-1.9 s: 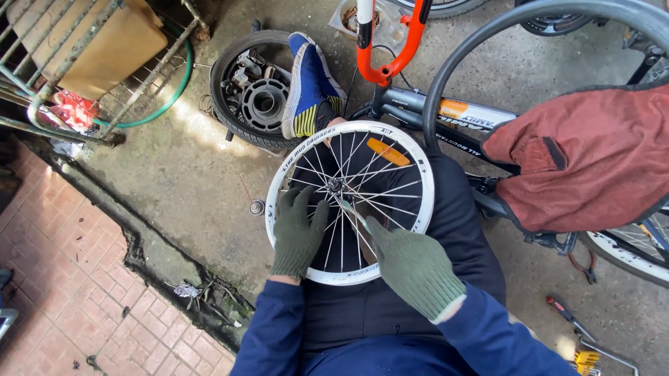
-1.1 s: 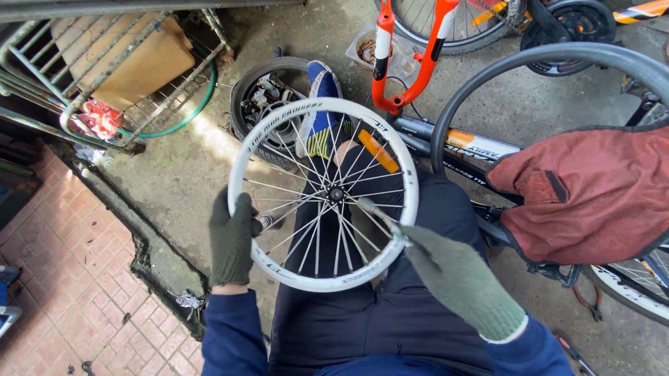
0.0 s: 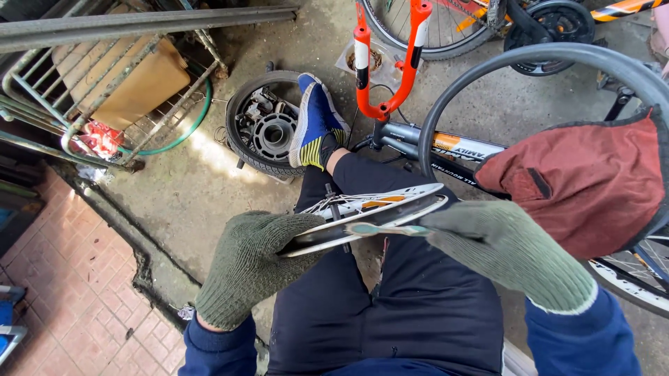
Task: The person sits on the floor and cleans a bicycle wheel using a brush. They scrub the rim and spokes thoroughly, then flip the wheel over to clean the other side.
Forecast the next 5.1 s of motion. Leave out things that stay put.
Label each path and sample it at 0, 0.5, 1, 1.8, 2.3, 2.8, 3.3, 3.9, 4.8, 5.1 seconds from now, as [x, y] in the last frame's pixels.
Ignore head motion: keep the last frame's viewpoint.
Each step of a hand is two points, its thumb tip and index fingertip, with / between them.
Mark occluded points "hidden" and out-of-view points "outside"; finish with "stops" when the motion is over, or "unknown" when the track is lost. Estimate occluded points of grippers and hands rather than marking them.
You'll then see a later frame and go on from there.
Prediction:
small white bicycle wheel: [340, 217] [336, 225] [327, 215] [326, 213] [322, 207] [323, 205] stops
white and green toothbrush: [402, 230] [449, 216] [389, 218] [440, 217] [412, 209] [397, 200] [438, 208] [433, 209] [420, 213] [404, 208]
left hand: [315, 252]/[319, 221] [314, 263]/[306, 235] [317, 237]/[310, 206] [316, 239]/[292, 211] [340, 229]/[324, 199] [346, 228]/[320, 195] [336, 227]/[317, 193] [344, 220]/[321, 188] [340, 218]/[318, 191] [338, 226]/[316, 195]
right hand: [436, 247]/[427, 224] [471, 229]/[470, 217] [412, 228]/[415, 214] [455, 227]/[462, 220] [423, 216]/[433, 210] [406, 209]/[429, 196] [448, 220]/[468, 212] [440, 222]/[458, 217] [433, 227]/[445, 225] [417, 213]/[429, 214]

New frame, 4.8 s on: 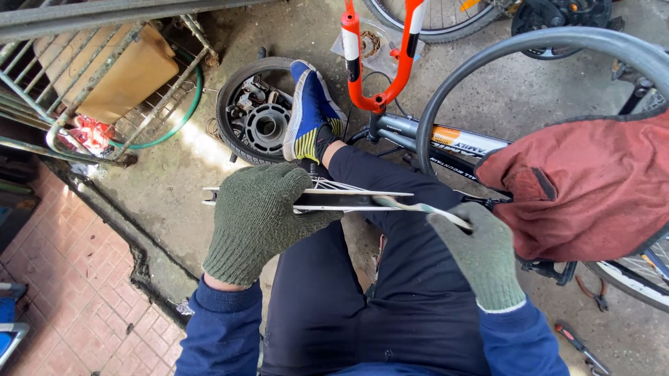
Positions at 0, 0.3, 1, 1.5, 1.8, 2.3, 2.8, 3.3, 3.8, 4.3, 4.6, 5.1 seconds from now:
small white bicycle wheel: [311, 200] [313, 202] [314, 201] [313, 202] [311, 204] [309, 205] [307, 201] [311, 200] [319, 197] [337, 209] [336, 204] [340, 194]
white and green toothbrush: [422, 208] [404, 204] [406, 197] [419, 199] [406, 198] [406, 204] [441, 202] [401, 196] [451, 200] [451, 184] [445, 177] [441, 208]
left hand: [334, 220]/[310, 191] [332, 227]/[307, 195] [336, 219]/[309, 190] [334, 231]/[313, 194] [330, 230]/[306, 196] [329, 226]/[301, 197] [330, 221]/[296, 194] [324, 221]/[293, 197] [300, 221]/[280, 183] [282, 238]/[257, 223] [329, 222]/[319, 178] [343, 200]/[323, 171]
right hand: [435, 223]/[449, 221] [418, 210]/[431, 210] [416, 209]/[440, 198] [428, 211]/[447, 204] [415, 209]/[433, 203] [419, 214]/[430, 210] [449, 215]/[466, 220] [415, 207]/[424, 204] [460, 212]/[473, 208] [462, 215]/[467, 194] [448, 212]/[457, 194] [444, 244]/[447, 213]

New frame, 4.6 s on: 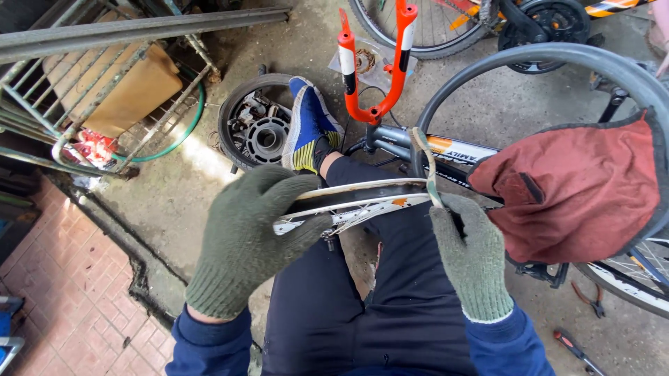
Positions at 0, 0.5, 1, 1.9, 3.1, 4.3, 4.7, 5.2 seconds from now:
small white bicycle wheel: [330, 209] [334, 198] [333, 200] [338, 196] stops
white and green toothbrush: [432, 184] [429, 213] [405, 218] [442, 218] [429, 212] [375, 210] [447, 213] [416, 205]
left hand: [323, 223]/[313, 183] [336, 203]/[318, 177] [335, 213]/[323, 186] [341, 203]/[318, 175] [337, 201]/[320, 176] [337, 200]/[321, 170] [339, 192]/[320, 164] [331, 192]/[314, 167]
right hand: [435, 216]/[444, 200] [432, 247]/[434, 218] [415, 257]/[414, 226] [449, 251]/[448, 232] [428, 244]/[435, 218] [384, 240]/[383, 216] [449, 234]/[441, 230] [422, 228]/[415, 219]

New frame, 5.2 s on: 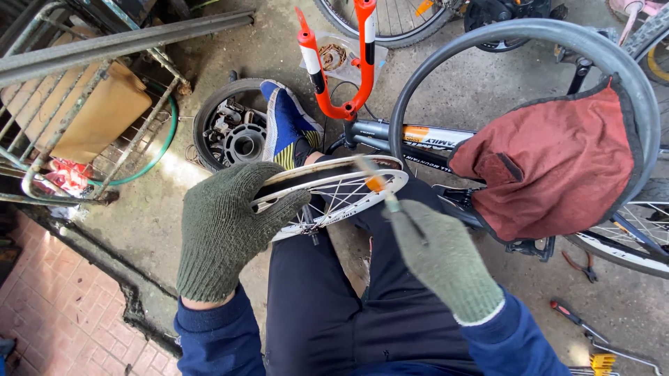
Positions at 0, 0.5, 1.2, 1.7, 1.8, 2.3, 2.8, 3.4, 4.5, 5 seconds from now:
white and green toothbrush: [390, 200] [371, 198] [391, 200] [421, 205] [409, 201] [422, 206] [382, 198] [367, 199] [425, 203] [357, 209]
right hand: [398, 222]/[390, 213] [380, 223]/[376, 211] [399, 227]/[391, 221] [422, 227]/[418, 229] [412, 226]/[405, 223] [423, 229]/[418, 228] [384, 224]/[381, 212] [379, 232]/[374, 211] [431, 224]/[430, 218] [368, 235]/[365, 220]

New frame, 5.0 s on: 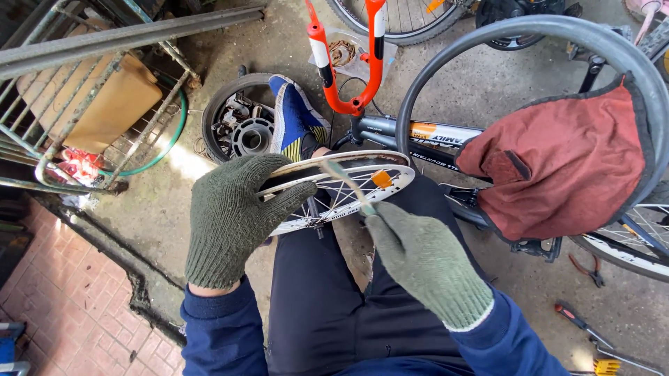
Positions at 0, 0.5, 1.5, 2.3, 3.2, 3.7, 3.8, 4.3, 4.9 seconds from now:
white and green toothbrush: [364, 203] [408, 194] [398, 187] [394, 185] [399, 180] [459, 174] [446, 171] [436, 186] [407, 181]
right hand: [374, 229]/[371, 214] [412, 219]/[406, 211] [404, 210]/[394, 213] [404, 204]/[403, 190] [411, 195]/[401, 196] [469, 190]/[465, 192] [457, 191]/[448, 188] [448, 202]/[443, 202] [416, 191]/[416, 204]

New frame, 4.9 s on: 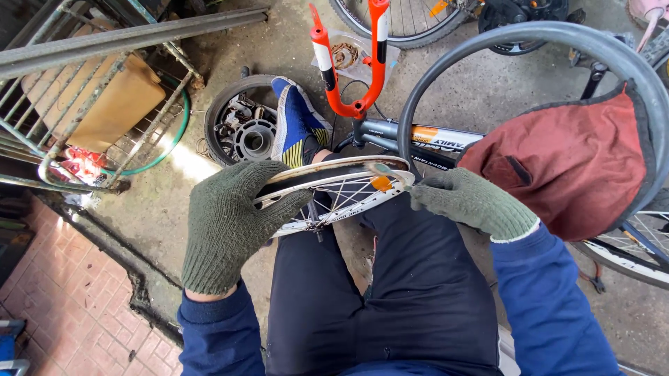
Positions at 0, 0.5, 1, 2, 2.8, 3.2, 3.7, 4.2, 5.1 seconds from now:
white and green toothbrush: [407, 186] [457, 177] [389, 209] [459, 173] [451, 193] [396, 192] [457, 181] [424, 199] [433, 199]
left hand: [302, 197]/[283, 170] [302, 196]/[283, 171] [293, 207]/[276, 175] [284, 194]/[263, 167] [292, 192]/[274, 167] stops
right hand: [416, 196]/[415, 209] [471, 193]/[463, 203] [403, 217]/[410, 232] [470, 186]/[467, 211] [467, 215]/[465, 224] [416, 213]/[405, 220] [471, 205]/[459, 211] [441, 224]/[429, 237] [447, 221]/[438, 240]

